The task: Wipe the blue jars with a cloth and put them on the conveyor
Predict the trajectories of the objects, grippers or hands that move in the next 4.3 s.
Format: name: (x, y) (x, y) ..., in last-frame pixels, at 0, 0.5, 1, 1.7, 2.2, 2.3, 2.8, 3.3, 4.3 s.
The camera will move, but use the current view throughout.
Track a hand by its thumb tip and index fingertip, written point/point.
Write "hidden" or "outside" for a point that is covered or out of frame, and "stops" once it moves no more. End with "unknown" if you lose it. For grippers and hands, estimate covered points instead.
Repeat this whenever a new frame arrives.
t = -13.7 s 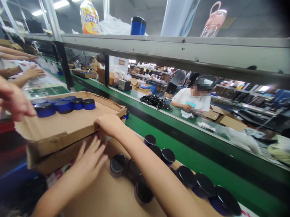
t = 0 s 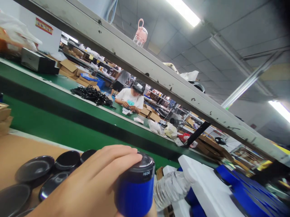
blue jar with black lid: (135, 186) (133, 183) (133, 186) (133, 185) (130, 177) (131, 178) (132, 175) (134, 175) (132, 170)
right hand: (141, 153)/(136, 145) (138, 177)/(143, 153) (163, 183)/(157, 147) (179, 163)/(159, 155) (128, 187)/(144, 152) (142, 177)/(146, 154) (144, 185)/(147, 148) (135, 167)/(139, 163) (140, 168)/(145, 149)

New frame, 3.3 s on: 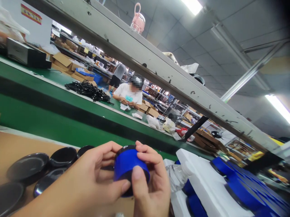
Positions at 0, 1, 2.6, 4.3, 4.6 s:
blue jar with black lid: (131, 170) (129, 165) (127, 187) hidden hidden
clear plastic water bottle: (176, 178) (176, 178) (176, 178) outside (156, 177)
left hand: (130, 178)/(125, 156) (128, 165)/(127, 155) (133, 173)/(130, 185) unknown
right hand: (131, 162)/(136, 158) (137, 164)/(142, 144) (168, 175)/(212, 184) outside (147, 175)/(163, 166)

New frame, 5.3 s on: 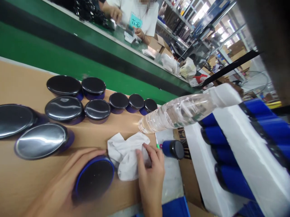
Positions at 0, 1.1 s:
blue jar with black lid: (94, 179) (95, 187)
white cloth: (128, 156) (126, 178)
right hand: (142, 151)/(142, 149) (126, 175)/(123, 179)

